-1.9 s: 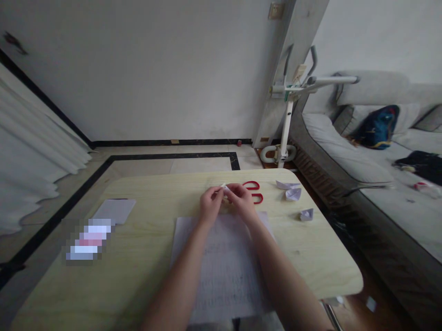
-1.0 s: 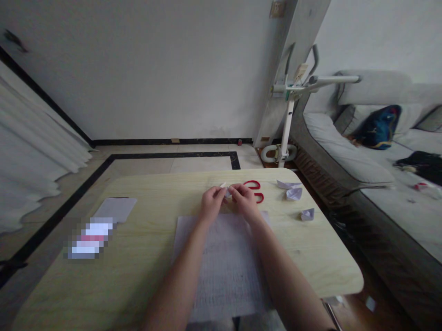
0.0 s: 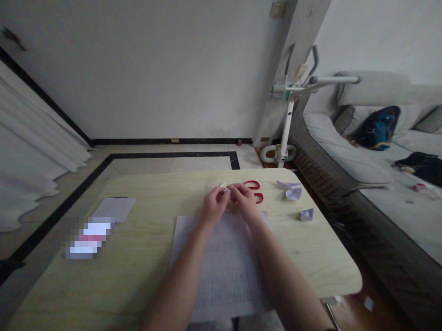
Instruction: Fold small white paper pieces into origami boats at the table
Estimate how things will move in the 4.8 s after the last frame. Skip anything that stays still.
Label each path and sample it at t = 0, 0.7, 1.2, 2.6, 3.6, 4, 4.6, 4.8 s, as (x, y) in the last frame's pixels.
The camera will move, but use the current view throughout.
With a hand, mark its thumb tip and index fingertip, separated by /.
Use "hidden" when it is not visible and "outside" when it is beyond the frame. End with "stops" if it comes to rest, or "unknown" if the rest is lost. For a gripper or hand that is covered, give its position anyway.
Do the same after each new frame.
left hand: (229, 191)/(231, 193) (231, 193)/(232, 197) (227, 190)/(228, 196) (233, 193)/(232, 200) (228, 193)/(226, 203) (225, 192)/(224, 202) (230, 197)/(225, 205) (231, 193)/(229, 204)
right hand: (231, 187)/(229, 190) (234, 186)/(234, 191) (230, 189)/(230, 194) (234, 189)/(237, 195) (230, 194)/(234, 202) (230, 193)/(235, 202) (229, 192)/(231, 201) (233, 188)/(237, 197)

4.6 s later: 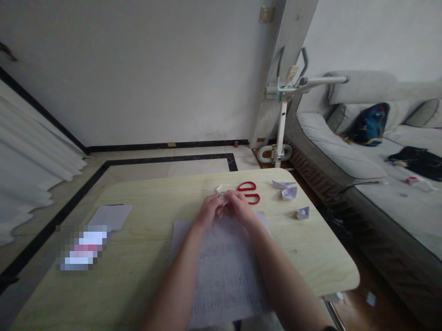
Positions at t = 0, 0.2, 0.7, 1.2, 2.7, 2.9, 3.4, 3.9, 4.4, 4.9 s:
small white folded paper boat: (224, 198) (227, 193) (224, 195) (224, 191) (221, 191) (220, 191) (219, 192) (220, 191) (218, 192) (213, 191)
left hand: (226, 199)/(222, 208) (227, 195)/(225, 207) (224, 195)/(221, 207) (222, 190)/(222, 192) (220, 189)/(221, 192) (219, 188)/(220, 192) (217, 187)/(217, 189) (217, 188)/(218, 189) (216, 188)/(216, 188) (209, 185)/(208, 188)
right hand: (224, 195)/(227, 204) (229, 191)/(233, 200) (225, 192)/(230, 201) (226, 190)/(227, 196) (223, 191)/(224, 194) (223, 190)/(224, 193) (223, 191)/(223, 186) (223, 190)/(223, 193) (223, 192)/(222, 192) (220, 196)/(220, 196)

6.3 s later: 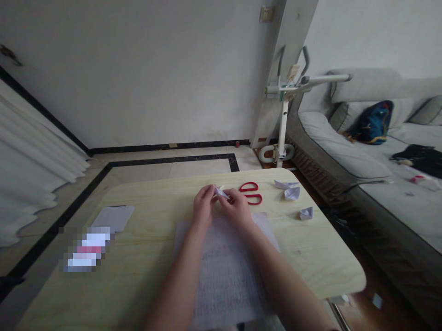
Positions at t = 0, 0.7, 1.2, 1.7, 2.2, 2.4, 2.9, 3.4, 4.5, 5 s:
left hand: (216, 187)/(215, 189) (218, 189)/(219, 187) (218, 190)/(220, 188) (219, 190)/(219, 190) (220, 189)/(220, 189) (221, 189)/(221, 187) (223, 190)/(225, 190) (220, 190)/(221, 191) (222, 189)/(223, 195) (222, 189)/(220, 197)
right hand: (220, 197)/(219, 196) (222, 195)/(219, 189) (221, 196)/(218, 190) (221, 196)/(217, 190) (221, 194)/(220, 190) (225, 191)/(221, 193) (224, 193)/(224, 197) (219, 195)/(220, 197) (224, 191)/(226, 195) (226, 190)/(228, 197)

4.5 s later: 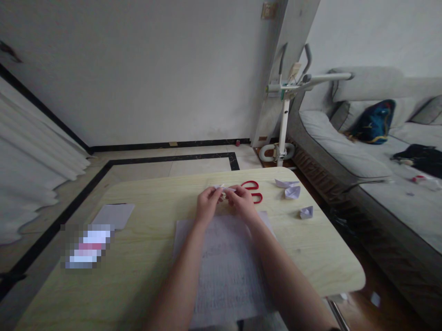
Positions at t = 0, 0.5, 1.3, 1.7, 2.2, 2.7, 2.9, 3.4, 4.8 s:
left hand: (223, 187)/(223, 193) (223, 187)/(220, 195) (225, 191)/(225, 197) (225, 194)/(223, 200) (223, 193)/(221, 204) stops
right hand: (225, 190)/(227, 194) (226, 189)/(229, 196) (228, 188)/(232, 198) (226, 192)/(230, 204) (227, 193)/(230, 203) (225, 197)/(224, 204) (226, 192)/(227, 203) stops

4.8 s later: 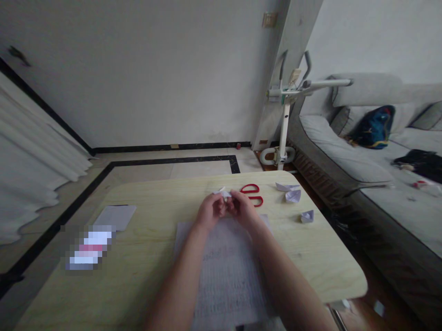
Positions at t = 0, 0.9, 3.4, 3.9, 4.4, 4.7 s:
small white folded paper boat: (225, 194) (227, 193) (215, 187) (215, 187) (213, 186) (218, 187)
left hand: (223, 194)/(220, 204) (223, 191)/(222, 199) (213, 188)/(210, 194) stops

